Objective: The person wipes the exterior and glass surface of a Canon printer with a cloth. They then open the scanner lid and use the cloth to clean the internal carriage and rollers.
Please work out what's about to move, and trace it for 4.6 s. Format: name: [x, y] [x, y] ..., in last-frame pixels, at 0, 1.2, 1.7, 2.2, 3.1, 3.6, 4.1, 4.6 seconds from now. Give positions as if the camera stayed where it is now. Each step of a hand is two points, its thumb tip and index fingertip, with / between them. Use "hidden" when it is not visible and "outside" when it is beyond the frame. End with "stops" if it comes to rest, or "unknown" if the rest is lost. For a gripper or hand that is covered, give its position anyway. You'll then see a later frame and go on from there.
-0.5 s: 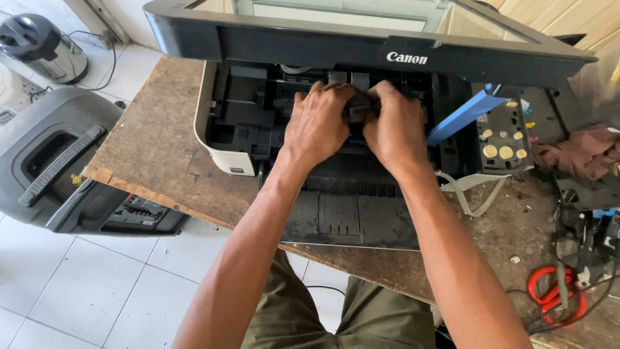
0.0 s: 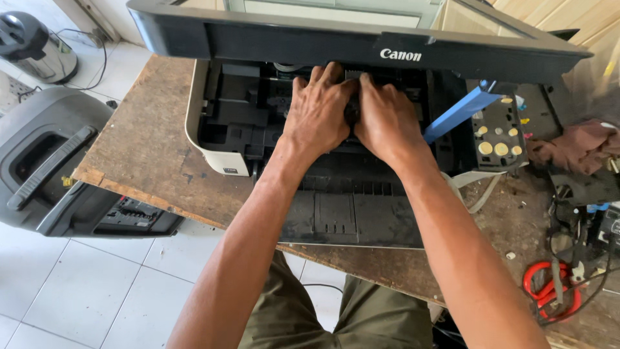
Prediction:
left hand: [339, 112]/[352, 91] [343, 117]/[354, 93] [349, 123]/[354, 92] [346, 115]/[353, 90] [348, 118]/[348, 106] [352, 122]/[350, 102] [341, 112]/[348, 107] [335, 108]/[348, 106]
right hand: [368, 116]/[362, 88] [360, 125]/[362, 86] [360, 114]/[358, 90] [365, 119]/[365, 90] [387, 117]/[370, 104] [445, 140]/[446, 134] [360, 124]/[369, 113] [372, 114]/[371, 112]

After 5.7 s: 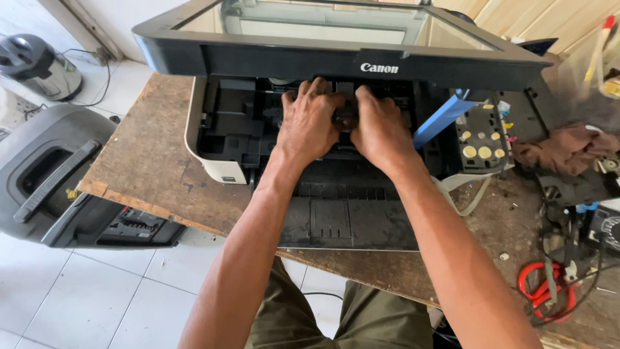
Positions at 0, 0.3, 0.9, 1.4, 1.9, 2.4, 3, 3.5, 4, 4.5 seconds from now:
Canon scanner unit with glass: [339, 37] [339, 37] [339, 37] [339, 37] [339, 37] [338, 44] [335, 45] [322, 63] [328, 75] [323, 78]
blue plastic support arm: [444, 118] [444, 118] [444, 118] [444, 118] [441, 115] [429, 109] [424, 106] hidden hidden hidden
left hand: [340, 128]/[341, 113] [338, 125]/[339, 118] [336, 126]/[340, 117] [335, 126]/[342, 109] [338, 126]/[342, 112] [339, 127]/[336, 124] [330, 125]/[338, 112] [331, 123]/[327, 118] [341, 139]/[333, 136] [359, 154]/[342, 152]
right hand: [361, 124]/[360, 104] [362, 124]/[355, 110] [357, 122]/[356, 109] [421, 129]/[443, 124] [424, 108]/[443, 129] [422, 108]/[430, 120] [485, 89]/[453, 100] [456, 125]/[438, 132] [439, 146]/[429, 156] [389, 168]/[396, 135]

